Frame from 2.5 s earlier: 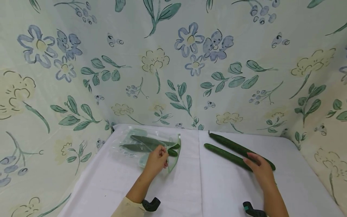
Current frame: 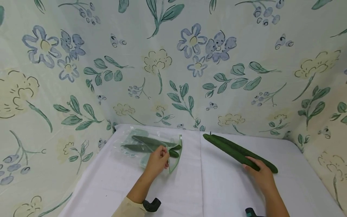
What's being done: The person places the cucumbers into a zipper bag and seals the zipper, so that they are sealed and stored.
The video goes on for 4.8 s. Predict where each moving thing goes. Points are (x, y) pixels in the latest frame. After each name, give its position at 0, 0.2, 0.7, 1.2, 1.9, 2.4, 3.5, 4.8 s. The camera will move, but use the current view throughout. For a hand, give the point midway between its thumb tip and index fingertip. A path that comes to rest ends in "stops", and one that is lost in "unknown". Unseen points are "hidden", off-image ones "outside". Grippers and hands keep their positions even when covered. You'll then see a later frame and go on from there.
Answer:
green cucumber: (232, 152) (230, 152) (225, 152) (215, 154) (201, 159) (195, 161) (179, 160) (173, 160)
right hand: (249, 160) (247, 160) (241, 159) (233, 160) (221, 165) (215, 167) (200, 165) (193, 164)

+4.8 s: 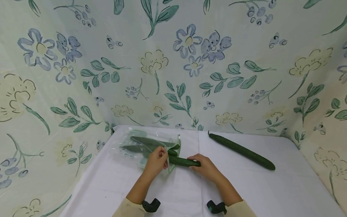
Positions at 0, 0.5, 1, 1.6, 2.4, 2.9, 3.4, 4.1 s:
green cucumber: (171, 160) (169, 158) (168, 158) (158, 157) (150, 155) (147, 155) (144, 156) (143, 156)
right hand: (191, 163) (190, 160) (193, 161) (184, 160) (182, 159) (177, 160) (173, 163) (183, 155)

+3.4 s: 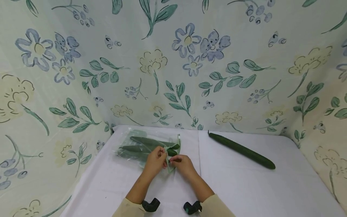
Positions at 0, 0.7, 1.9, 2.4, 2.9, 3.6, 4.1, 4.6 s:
right hand: (173, 163) (183, 155) (213, 143) (228, 143) (241, 144) (261, 146) (271, 149) (268, 155)

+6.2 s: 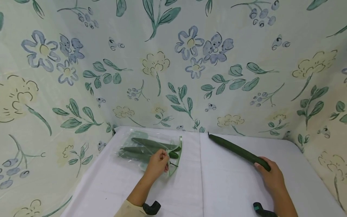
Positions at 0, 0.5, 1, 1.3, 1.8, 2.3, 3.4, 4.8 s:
green cucumber: (240, 151) (236, 148) (230, 149) (226, 153) (220, 157) (215, 158) (208, 157) (194, 153)
right hand: (263, 159) (260, 156) (252, 157) (248, 159) (242, 161) (236, 161) (231, 160) (218, 157)

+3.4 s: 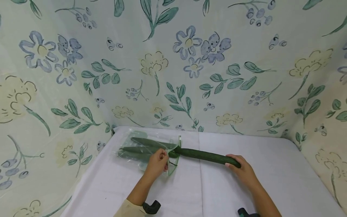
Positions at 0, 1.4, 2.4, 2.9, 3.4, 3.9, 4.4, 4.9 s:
green cucumber: (207, 156) (193, 152) (191, 151) (186, 150) (177, 149) (176, 148) (172, 147) (165, 145)
right hand: (230, 159) (216, 156) (216, 155) (211, 154) (203, 154) (209, 154) (204, 153) (197, 152)

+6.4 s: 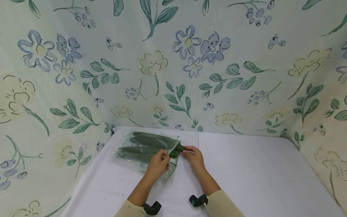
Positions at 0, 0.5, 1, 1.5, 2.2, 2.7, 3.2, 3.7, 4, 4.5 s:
clear zipper bag: (147, 151) (148, 150) (147, 150) (148, 150) (148, 149) (148, 151) (153, 150) (160, 147) (163, 142) (176, 136)
left hand: (172, 158) (172, 158) (172, 157) (170, 154) (169, 147) (166, 139) (165, 131) (161, 119) (153, 107) (149, 99)
right hand: (186, 150) (182, 150) (177, 150) (184, 149) (197, 147) (196, 148) (185, 147) (190, 142) (195, 132) (208, 115)

